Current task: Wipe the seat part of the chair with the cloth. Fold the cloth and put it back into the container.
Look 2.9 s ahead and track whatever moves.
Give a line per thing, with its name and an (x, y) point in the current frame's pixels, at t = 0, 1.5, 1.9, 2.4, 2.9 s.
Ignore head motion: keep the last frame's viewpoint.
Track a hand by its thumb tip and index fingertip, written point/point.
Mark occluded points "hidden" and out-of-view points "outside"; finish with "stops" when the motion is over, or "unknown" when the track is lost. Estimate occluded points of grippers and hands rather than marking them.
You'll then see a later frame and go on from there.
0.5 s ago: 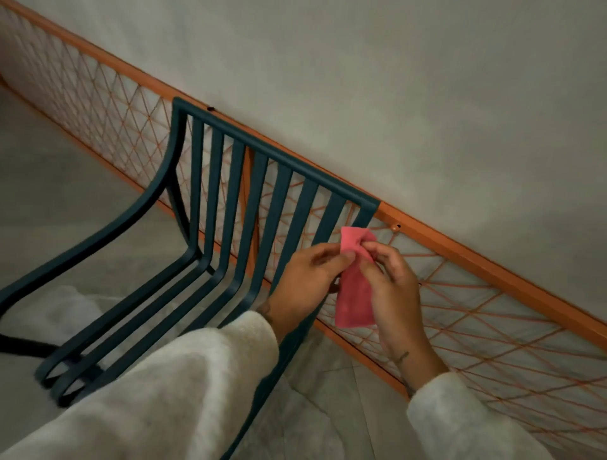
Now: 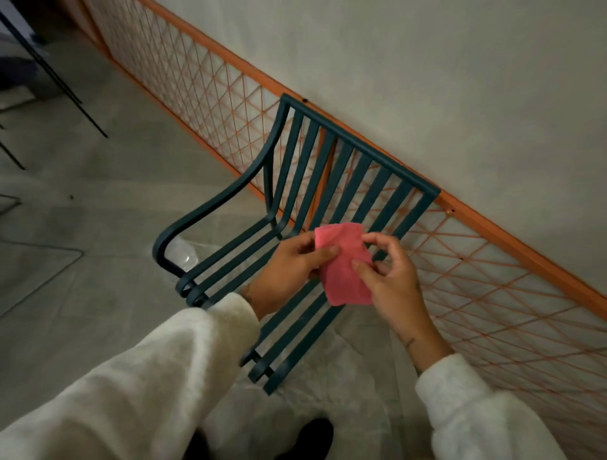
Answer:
pink cloth: (343, 265) (101, 190) (83, 172) (107, 202) (161, 245)
left hand: (336, 248)/(341, 237) (64, 180)/(61, 158) (69, 165)/(69, 156) (94, 197)/(107, 191) (146, 240)/(158, 238)
right hand: (351, 258)/(361, 233) (126, 183)/(143, 176) (108, 176)/(98, 170) (112, 208)/(118, 203) (166, 251)/(170, 250)

